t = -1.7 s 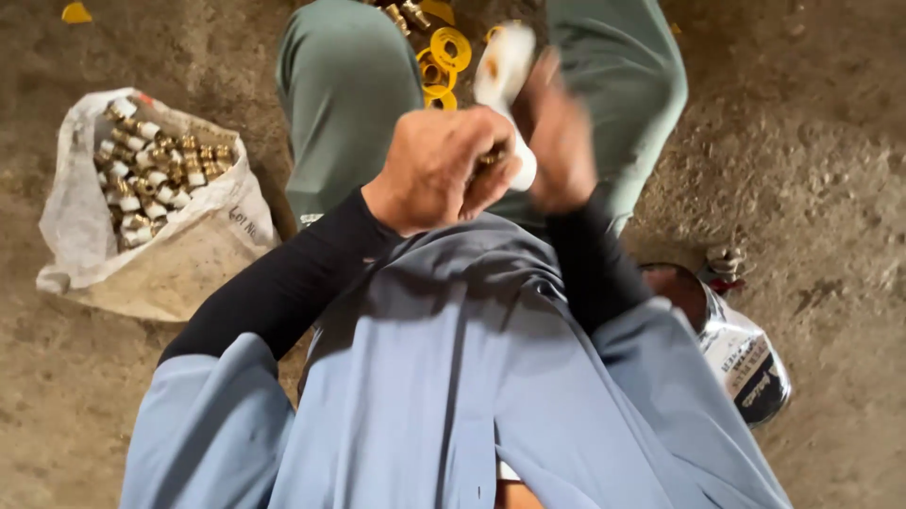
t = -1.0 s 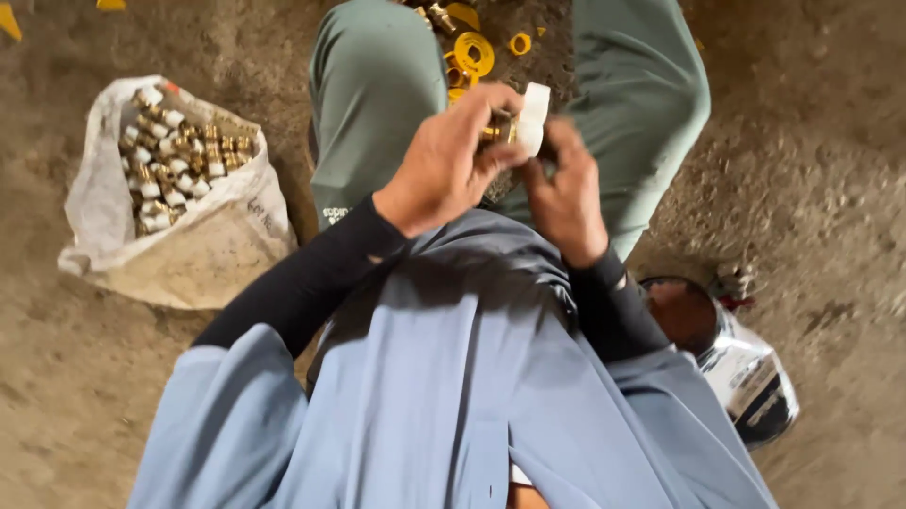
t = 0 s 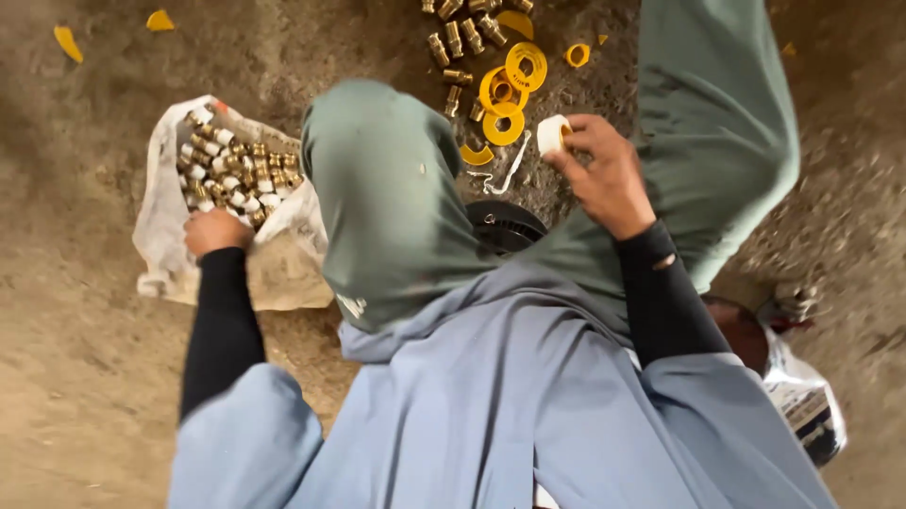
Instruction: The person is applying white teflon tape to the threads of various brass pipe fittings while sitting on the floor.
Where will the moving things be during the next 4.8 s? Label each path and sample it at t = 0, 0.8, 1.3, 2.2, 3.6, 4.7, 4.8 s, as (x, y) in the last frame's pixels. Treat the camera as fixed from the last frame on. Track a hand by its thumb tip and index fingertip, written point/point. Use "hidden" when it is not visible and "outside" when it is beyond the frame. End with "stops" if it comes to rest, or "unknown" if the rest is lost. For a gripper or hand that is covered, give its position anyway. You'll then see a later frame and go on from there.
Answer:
white teflon tape roll with yellow core: (553, 136) (572, 102) (592, 124) hidden (647, 158) (701, 288) (795, 157)
brass pipe fitting: (439, 51) outside (544, 108) (685, 212) (620, 202) (640, 113) (649, 174)
left hand: (247, 213)/(229, 201) (406, 46)/(393, 26) (386, 88)/(414, 56) (601, 206)/(608, 163) (605, 170)/(592, 158) (596, 74)/(587, 72) (601, 120)/(592, 121)
right hand: (552, 150)/(560, 138) (567, 119)/(581, 79) (605, 150)/(577, 134) (600, 206)/(599, 167) (688, 180)/(639, 141) (650, 258)/(655, 229) (740, 177)/(762, 140)

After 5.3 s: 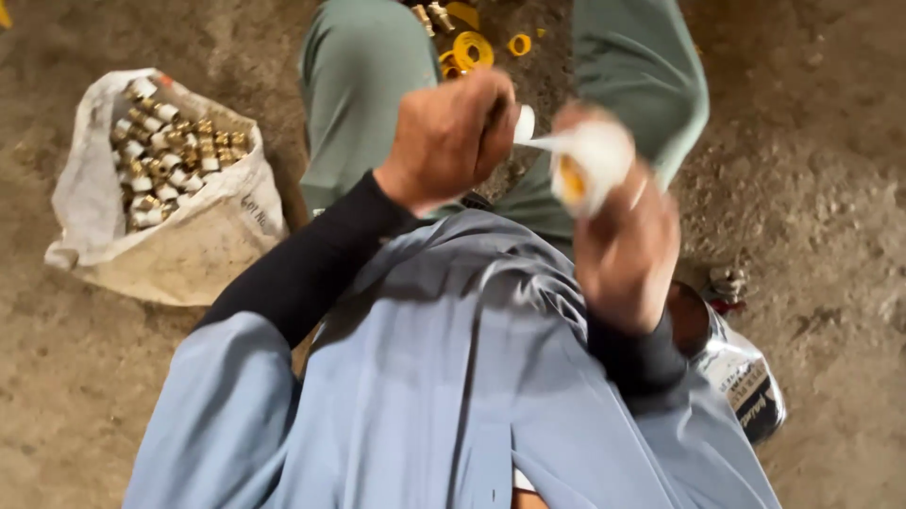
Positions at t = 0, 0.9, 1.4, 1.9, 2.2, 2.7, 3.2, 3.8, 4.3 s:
white teflon tape roll with yellow core: (590, 167) (540, 101) (512, 99) (451, 116) (462, 106) (460, 103) (461, 99) (500, 123) (524, 141)
brass pipe fitting: (515, 123) (520, 144) hidden hidden hidden hidden hidden hidden hidden
brass pipe fitting: hidden hidden hidden (382, 41) (382, 41) (382, 41) (272, 49) (410, 159) (523, 179)
left hand: (518, 103)/(503, 95) (519, 173)/(540, 128) (173, 158)/(158, 155) (333, 53)/(329, 37) (327, 68)/(320, 57) (369, 100)/(378, 82) (241, 24)/(271, 35) (378, 135)/(400, 126) (518, 187)/(524, 139)
right hand: (600, 165)/(563, 122) (554, 112)/(555, 104) (512, 111)/(511, 104) (449, 129)/(457, 117) (461, 120)/(467, 106) (457, 119)/(463, 102) (463, 113)/(461, 107) (487, 156)/(488, 131) (515, 178)/(518, 154)

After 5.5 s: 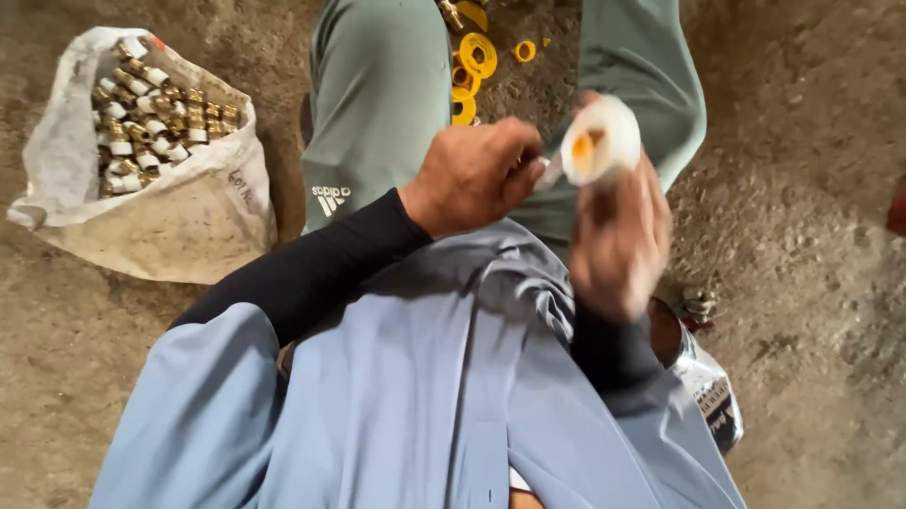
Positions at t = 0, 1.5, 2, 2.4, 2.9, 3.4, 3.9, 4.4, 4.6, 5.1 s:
white teflon tape roll with yellow core: (599, 141) (506, 81) (568, 71) (554, 56) (531, 31) (530, 60) (533, 121) (564, 140) (579, 149) (535, 90)
brass pipe fitting: (539, 168) (502, 156) hidden hidden hidden hidden hidden hidden hidden hidden
brass pipe fitting: hidden hidden hidden hidden hidden hidden (499, 144) (489, 150) (487, 166) (496, 172)
left hand: (538, 161)/(528, 144) (498, 174)/(517, 147) (194, 110)/(180, 101) unknown
right hand: (583, 178)/(586, 155) (514, 98)/(521, 91) (571, 79)/(568, 71) (521, 42)/(518, 55) (530, 40)/(529, 38) (539, 81)/(521, 67) (508, 169)/(513, 142) (518, 187)/(508, 163) (600, 159)/(561, 134) (552, 144)/(522, 131)

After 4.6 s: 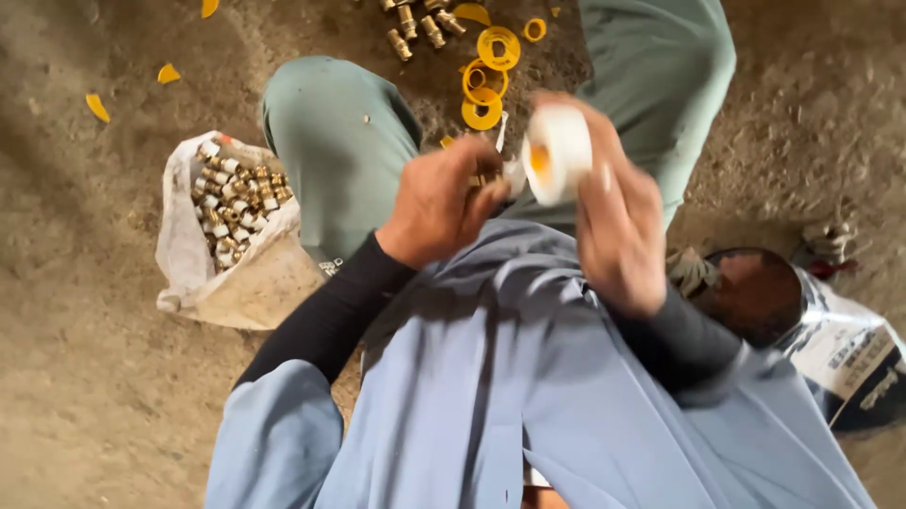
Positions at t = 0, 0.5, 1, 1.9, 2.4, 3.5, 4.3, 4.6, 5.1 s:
white teflon tape roll with yellow core: (555, 153) (514, 99) (513, 100) (512, 103) (522, 81) (499, 105) (546, 170) (495, 114) (536, 192)
brass pipe fitting: (497, 178) (503, 184) (491, 157) (492, 149) (267, 121) hidden hidden hidden hidden
brass pipe fitting: (399, 45) (399, 45) (399, 45) (399, 45) (399, 45) outside (487, 110) (496, 160) (480, 118)
left hand: (505, 179)/(492, 156) (501, 175)/(491, 163) (491, 147)/(480, 139) (487, 173)/(502, 126) (276, 145)/(260, 123) (258, 70)/(279, 43) (508, 138)/(498, 95) (510, 179)/(499, 137) (490, 120)/(468, 111)
right hand: (574, 160)/(538, 140) (542, 149)/(513, 141) (519, 194)/(503, 171) (518, 130)/(516, 114) (519, 102)/(533, 88) (506, 113)/(496, 116) (544, 180)/(525, 168) (531, 158)/(517, 138) (529, 194)/(514, 175)

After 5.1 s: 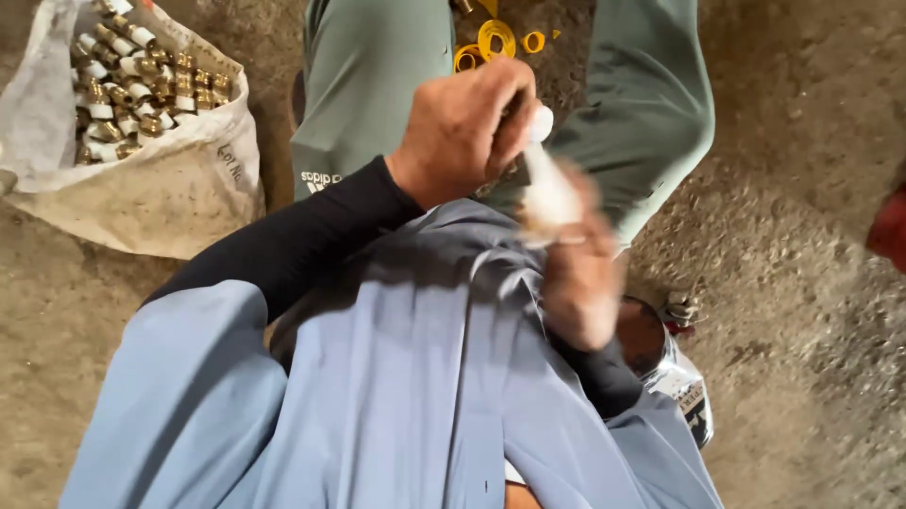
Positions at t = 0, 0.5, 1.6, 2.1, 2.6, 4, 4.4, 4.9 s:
white teflon tape roll with yellow core: (549, 209) (585, 131) (580, 62) (502, 109) (452, 121) (496, 208) (536, 216) (571, 151)
brass pipe fitting: (527, 122) (524, 149) (572, 268) hidden hidden hidden hidden hidden
brass pipe fitting: hidden hidden hidden hidden hidden (509, 150) (511, 138) (513, 185)
left hand: (539, 127)/(525, 112) (526, 132)/(511, 117) (517, 228)/(551, 203) (214, 114)/(195, 106) unknown
right hand: (544, 211)/(528, 187) (580, 186)/(580, 153) (575, 64)/(568, 66) (500, 122)/(505, 114) (448, 135)/(458, 129) (521, 206)/(494, 191) (547, 221)/(520, 192) (581, 165)/(542, 149)

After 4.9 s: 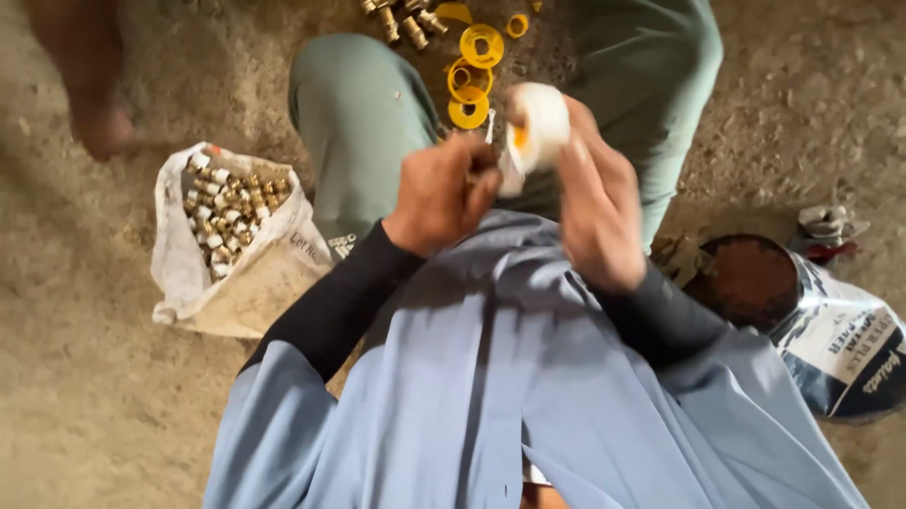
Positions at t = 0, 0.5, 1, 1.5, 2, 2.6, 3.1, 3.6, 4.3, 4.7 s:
white teflon tape roll with yellow core: (535, 126) (493, 132) (527, 70) (501, 122) (486, 156) (493, 119) (521, 176) (528, 209) (506, 197) (531, 202)
brass pipe fitting: (498, 177) (488, 170) (530, 250) hidden hidden hidden hidden hidden hidden hidden
brass pipe fitting: hidden hidden hidden hidden hidden (407, 140) (492, 143) stops
left hand: (487, 160)/(479, 149) (489, 164)/(477, 148) (500, 213)/(513, 191) (276, 198)/(262, 196) (359, 31)/(362, 32) (400, 159)/(398, 106) (505, 160)/(499, 127) (508, 173)/(496, 143) (499, 147)/(485, 132) (496, 141)/(482, 128)
right hand: (545, 136)/(511, 134) (519, 159)/(500, 151) (522, 82)/(527, 72) (501, 141)/(509, 125) (485, 168)/(489, 154) (491, 156)/(480, 130) (527, 202)/(520, 182) (538, 211)/(519, 185) (523, 210)/(501, 208) (541, 222)/(521, 209)

